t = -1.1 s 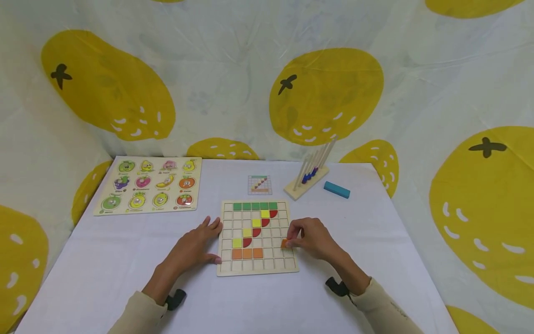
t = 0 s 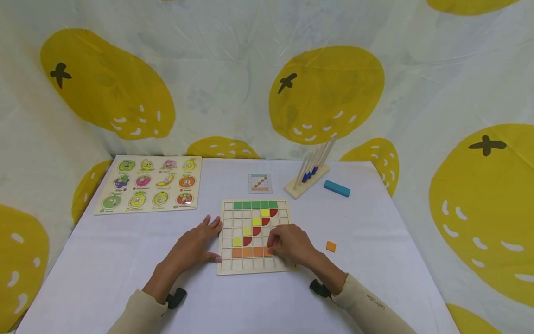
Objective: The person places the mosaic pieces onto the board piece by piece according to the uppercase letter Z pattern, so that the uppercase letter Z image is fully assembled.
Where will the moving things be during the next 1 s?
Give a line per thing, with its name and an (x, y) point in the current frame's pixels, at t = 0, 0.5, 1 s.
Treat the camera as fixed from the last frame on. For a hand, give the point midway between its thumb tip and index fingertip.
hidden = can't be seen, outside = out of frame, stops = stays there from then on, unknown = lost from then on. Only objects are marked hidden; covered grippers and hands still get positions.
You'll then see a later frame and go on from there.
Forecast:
right hand: (273, 251) (301, 240) (334, 246)

